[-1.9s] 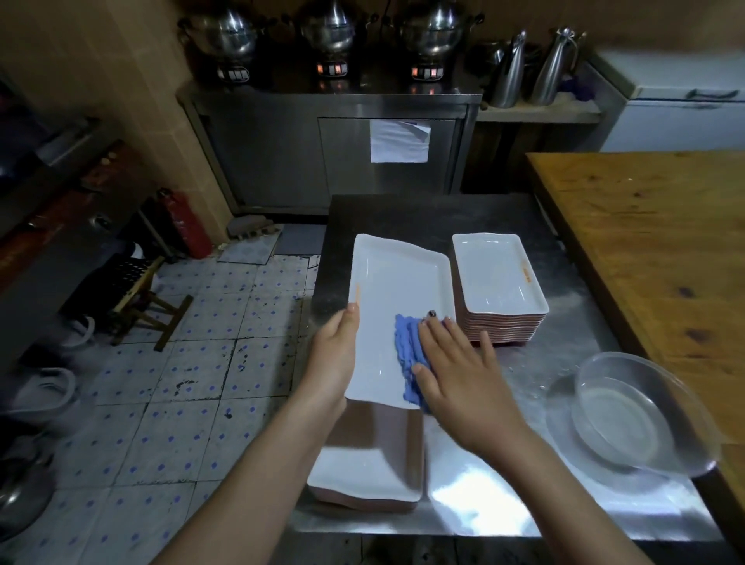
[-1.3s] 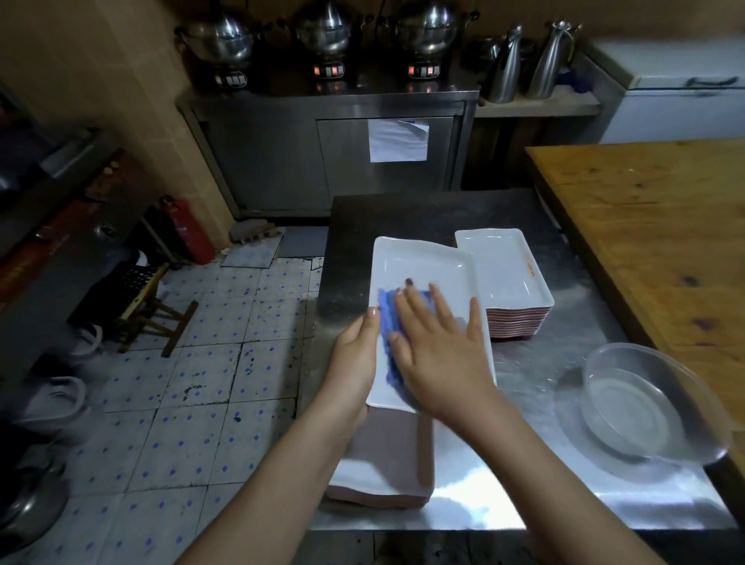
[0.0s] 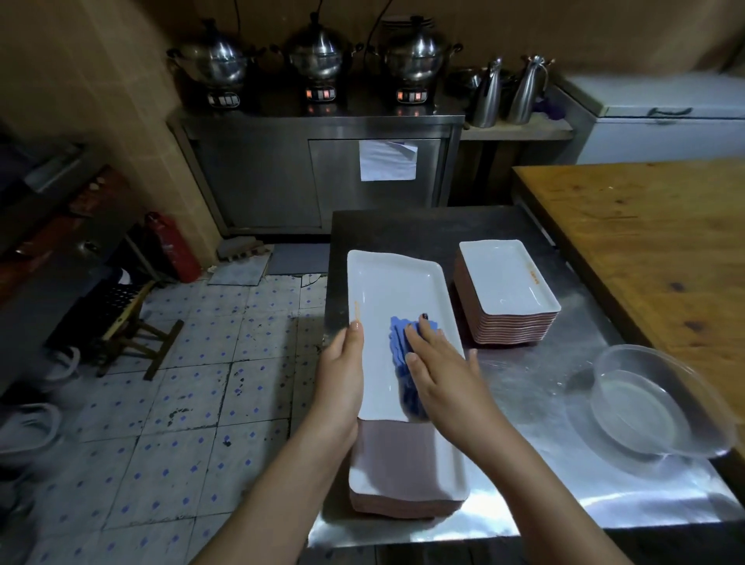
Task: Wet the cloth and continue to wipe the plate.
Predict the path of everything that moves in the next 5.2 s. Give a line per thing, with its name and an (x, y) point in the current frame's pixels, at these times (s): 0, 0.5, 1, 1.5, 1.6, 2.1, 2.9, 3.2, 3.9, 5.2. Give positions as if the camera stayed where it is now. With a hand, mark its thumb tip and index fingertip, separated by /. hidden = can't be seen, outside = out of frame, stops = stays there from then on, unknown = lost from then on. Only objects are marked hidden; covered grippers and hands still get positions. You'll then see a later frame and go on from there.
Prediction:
blue cloth: (410, 359) (437, 417) (488, 432) (479, 426) (475, 423) (456, 399) (558, 306) (564, 306) (612, 276) (679, 276)
large white rectangular plate: (402, 335) (415, 384) (418, 433) (416, 423) (414, 420) (407, 415) (392, 408) stops
white rectangular plate: (508, 277) (508, 277) (508, 277) (508, 277) (508, 277) (508, 277) (508, 277) (505, 277) (527, 253) (605, 285)
left hand: (357, 318)/(383, 321) (367, 367)/(389, 368) (377, 418)/(387, 428) (371, 419)/(360, 413) (369, 415)/(356, 405) (370, 392)/(345, 376) (479, 270)/(468, 281) (468, 279)/(465, 280) (487, 247)/(486, 249) (567, 265)/(562, 269)
right hand: (412, 347)/(399, 322) (434, 397)/(438, 364) (490, 407)/(491, 394) (480, 401)/(479, 389) (477, 398)/(477, 386) (457, 377)/(452, 376) (558, 288)/(547, 294) (564, 290)/(555, 296) (615, 247)/(613, 253) (670, 249)/(676, 251)

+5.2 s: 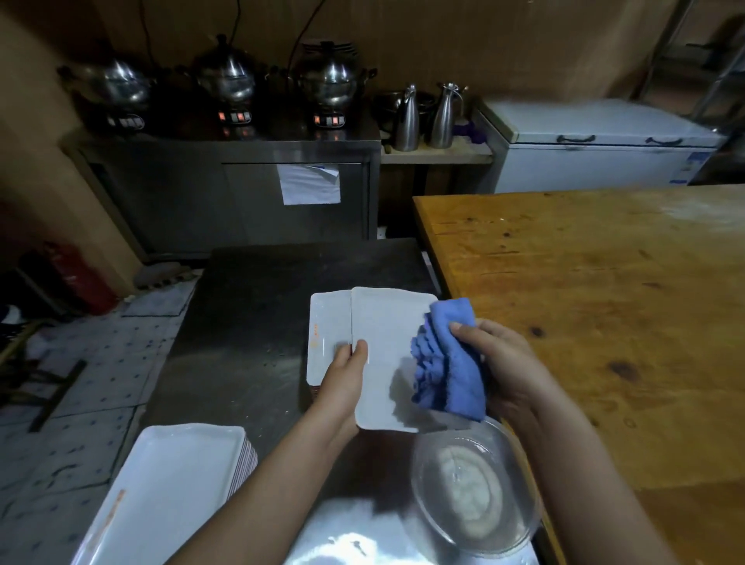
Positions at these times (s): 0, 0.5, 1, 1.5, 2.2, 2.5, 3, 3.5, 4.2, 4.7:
blue cloth: (448, 359) (355, 381) (358, 318) (369, 324) (360, 348) (309, 339) (362, 336) (363, 345) (343, 419) (367, 412)
white rectangular plate: (402, 359) (364, 355) (364, 364) (352, 369) (354, 374) (360, 369) (354, 378) (348, 378) (320, 391) (330, 427)
left hand: (362, 337)/(369, 336) (316, 342)/(335, 338) (311, 344)/(335, 350) (300, 347)/(324, 358) (300, 353)/(328, 364) (296, 349)/(324, 348) (285, 359)/(314, 369) (284, 353)/(313, 364) (261, 371)/(290, 384) (268, 410)/(298, 426)
right hand: (444, 327)/(445, 331) (355, 359)/(356, 323) (357, 307)/(358, 270) (367, 315)/(369, 277) (358, 335)/(370, 298) (303, 348)/(303, 305) (366, 326)/(373, 285) (365, 340)/(373, 300) (348, 405)/(344, 370) (372, 398)/(379, 385)

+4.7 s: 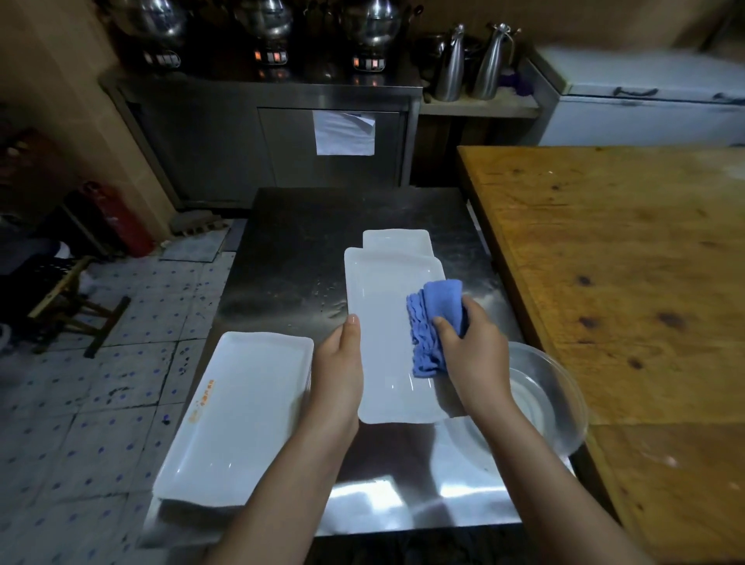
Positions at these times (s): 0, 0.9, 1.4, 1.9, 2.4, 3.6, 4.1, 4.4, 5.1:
blue cloth: (434, 326) (484, 370) (464, 372) (449, 308) (435, 294) (407, 310) (389, 280) (405, 262) (409, 283)
white rectangular plate: (402, 334) (403, 413) (403, 421) (409, 439) stops
white rectangular plate: (397, 241) (397, 241) (397, 241) (397, 241) (397, 257) (405, 288) (431, 315) (412, 310) (394, 319)
left hand: (350, 312)/(377, 328) (367, 394)/(381, 405) (366, 409)/(356, 411) (364, 288)/(358, 302) (366, 267)/(361, 276) (367, 274)/(394, 284) (364, 279)/(397, 285) (351, 279)/(378, 292) (335, 279)/(356, 289)
right hand: (440, 313)/(445, 303) (484, 353)/(488, 350) (461, 356)/(469, 354) (446, 297)/(455, 296) (432, 282)/(443, 280) (404, 297)/(418, 265) (369, 277)/(362, 224) (400, 251)/(408, 205) (415, 268)/(422, 224)

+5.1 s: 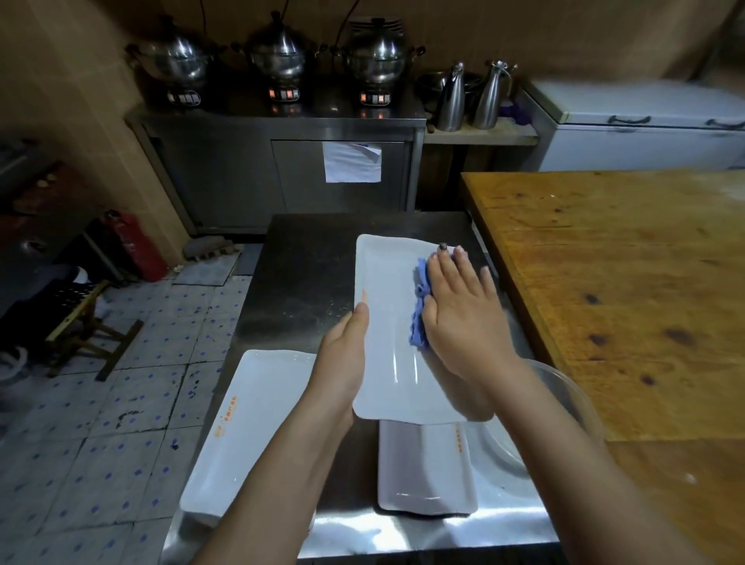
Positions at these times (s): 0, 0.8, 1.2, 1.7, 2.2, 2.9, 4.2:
blue cloth: (425, 301) (410, 310) (373, 292) (430, 326) (389, 327) (422, 300) (441, 368)
white rectangular plate: (419, 330) (410, 329) (424, 334) (417, 332) (430, 338) (411, 338) (426, 344)
left hand: (357, 296)/(377, 306) (353, 293)/(379, 304) (352, 305)/(377, 309) (351, 297)/(378, 309) (360, 300)/(392, 314) (349, 300)/(374, 314) (371, 316)/(397, 325)
right hand: (430, 286)/(436, 245) (414, 299)/(429, 258) (358, 299)/(363, 258) (439, 316)/(449, 269) (378, 325)/(373, 276) (426, 298)/(431, 260) (447, 354)/(460, 343)

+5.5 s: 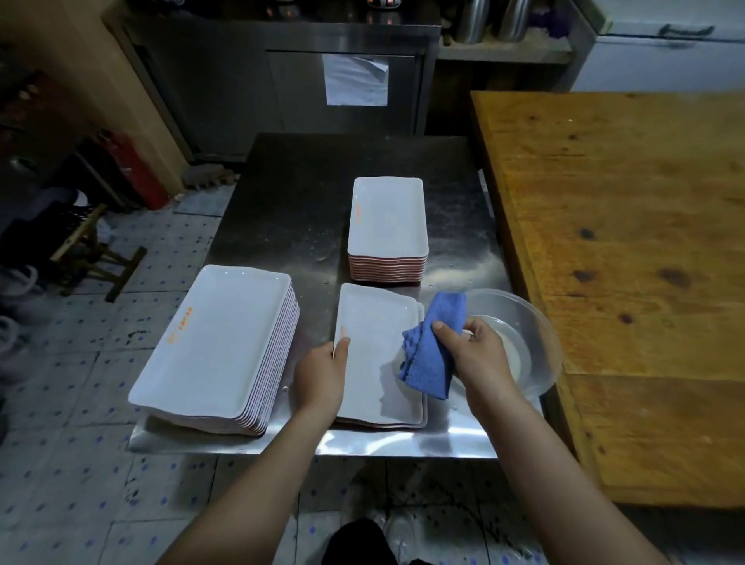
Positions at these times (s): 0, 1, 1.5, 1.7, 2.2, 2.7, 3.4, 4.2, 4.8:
blue cloth: (432, 345) (419, 283) (418, 252) (422, 251) (451, 253) (408, 248) (398, 285) (456, 257) (447, 304)
white rectangular plate: (380, 354) (386, 391) stops
white rectangular plate: (388, 217) (388, 217) (387, 221) (380, 213) (375, 206) (412, 248) (454, 310) (446, 312) (421, 299)
left hand: (343, 335)/(340, 372) (349, 249)/(343, 255) (361, 216)/(356, 222) (350, 203)/(349, 215) (340, 184)/(340, 194) (370, 226)/(386, 238) (383, 270)/(403, 257) (394, 281)/(413, 279) (372, 265)/(394, 270)
right hand: (433, 319)/(442, 326) (418, 263)/(423, 269) (418, 232)/(422, 241) (424, 233)/(428, 239) (452, 235)/(455, 241) (403, 230)/(406, 227) (389, 279)/(378, 228) (456, 244)/(462, 197) (455, 299)/(464, 247)

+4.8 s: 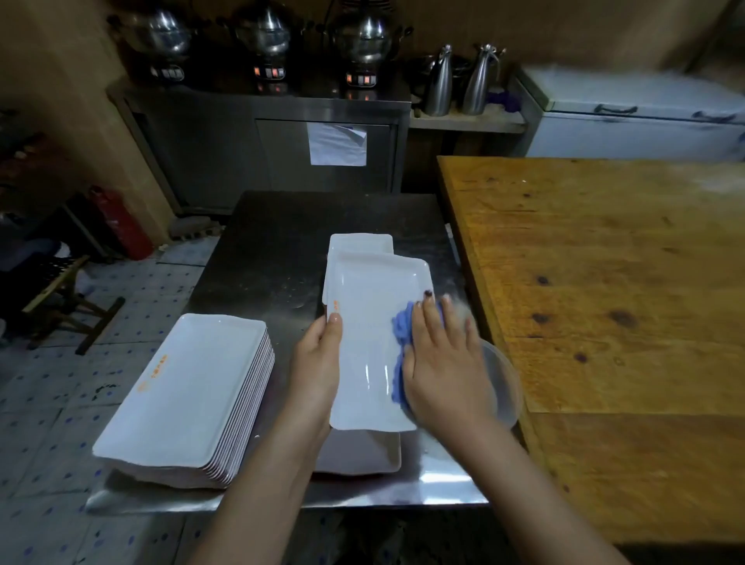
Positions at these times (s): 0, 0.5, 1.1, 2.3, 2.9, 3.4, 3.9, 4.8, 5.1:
blue cloth: (407, 347) (344, 352) (376, 354) (398, 354) (402, 370) (389, 383) (383, 373) (377, 289) (376, 291)
white rectangular plate: (382, 343) (382, 331) (366, 348) (361, 364) (357, 403) stops
white rectangular plate: (360, 247) (360, 247) (360, 247) (360, 247) (360, 247) (360, 247) (360, 247) (360, 247) (335, 230)
left hand: (337, 312)/(358, 317) (329, 307)/(347, 303) (320, 322)/(343, 325) (312, 339)/(333, 341) (320, 380)/(329, 404) (321, 389)/(320, 392) (323, 384)/(310, 391) (335, 273)/(326, 271) (326, 268)/(328, 270)
right hand: (413, 342)/(421, 295) (344, 353)/(338, 298) (378, 343)/(382, 299) (398, 340)/(408, 314) (406, 344)/(414, 326) (392, 358)/(398, 341) (384, 349)/(390, 334) (378, 270)/(383, 261) (378, 275)/(382, 265)

